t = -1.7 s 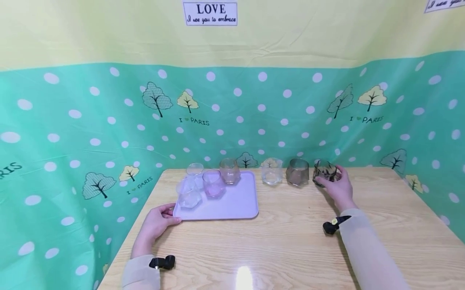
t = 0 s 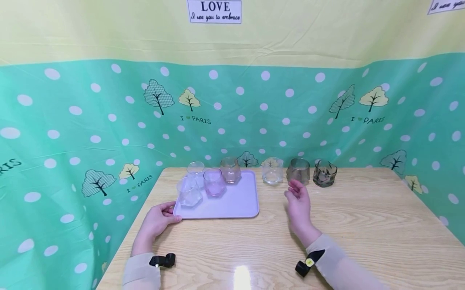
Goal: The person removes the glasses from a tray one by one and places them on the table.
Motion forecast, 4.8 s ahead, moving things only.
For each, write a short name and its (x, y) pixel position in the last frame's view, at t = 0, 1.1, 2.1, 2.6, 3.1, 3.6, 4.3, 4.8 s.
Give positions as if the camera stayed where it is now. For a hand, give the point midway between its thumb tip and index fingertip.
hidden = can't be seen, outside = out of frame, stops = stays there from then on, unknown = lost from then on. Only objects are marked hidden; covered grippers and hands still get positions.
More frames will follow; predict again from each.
pink faceted glass: (214, 183) (214, 183) (213, 182) (214, 182) (214, 183) (215, 184) (216, 185) (225, 187)
right hand: (288, 186) (218, 182) (210, 175) (210, 177) (211, 178) (212, 181) (214, 184) (222, 184)

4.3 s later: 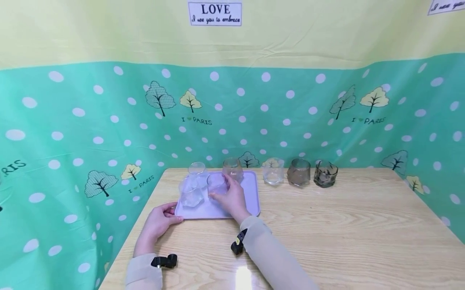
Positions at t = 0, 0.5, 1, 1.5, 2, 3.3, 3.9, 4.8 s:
pink faceted glass: (217, 185) (226, 188) (242, 193) (271, 194) (290, 199) (351, 190) (357, 179) (352, 176)
right hand: (215, 184) (223, 184) (241, 189) (273, 190) (293, 195) (357, 185) (363, 173) (358, 171)

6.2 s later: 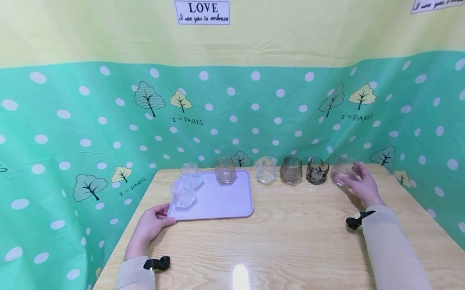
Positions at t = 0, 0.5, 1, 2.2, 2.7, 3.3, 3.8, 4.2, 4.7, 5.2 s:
right hand: (349, 168) (349, 170) (350, 172) (345, 173) (318, 176) (280, 179) (247, 180) (237, 179) (231, 172) (227, 166)

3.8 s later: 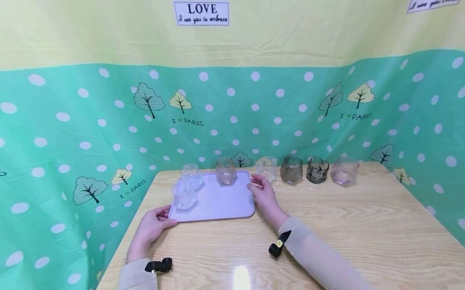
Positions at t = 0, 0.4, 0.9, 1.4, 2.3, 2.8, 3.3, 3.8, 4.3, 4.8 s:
amber faceted glass: (226, 172) (226, 172) (226, 172) (226, 171) (225, 171) (227, 172) (226, 173) (230, 177) (250, 185) (266, 186)
right hand: (248, 180) (237, 179) (232, 173) (227, 167) (222, 165) (223, 168) (222, 168) (229, 171) (252, 178) (267, 182)

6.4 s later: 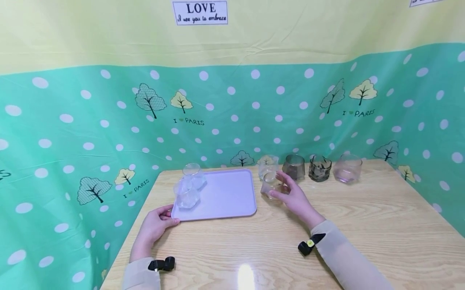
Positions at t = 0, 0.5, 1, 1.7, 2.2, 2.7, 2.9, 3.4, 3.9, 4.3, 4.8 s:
right hand: (273, 181) (273, 181) (272, 181) (274, 179) (273, 174) (225, 189) (214, 193) (201, 194) (194, 193) (187, 193) (184, 193)

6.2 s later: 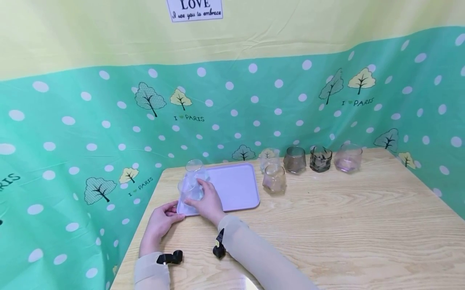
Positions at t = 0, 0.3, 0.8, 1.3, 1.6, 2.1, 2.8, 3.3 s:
clear faceted glass: (191, 189) (191, 189) (193, 189) (196, 189) (201, 187) (217, 187) (238, 194) (259, 195)
right hand: (187, 190) (188, 190) (189, 190) (195, 187) (200, 185) (217, 181) (239, 192) (261, 194)

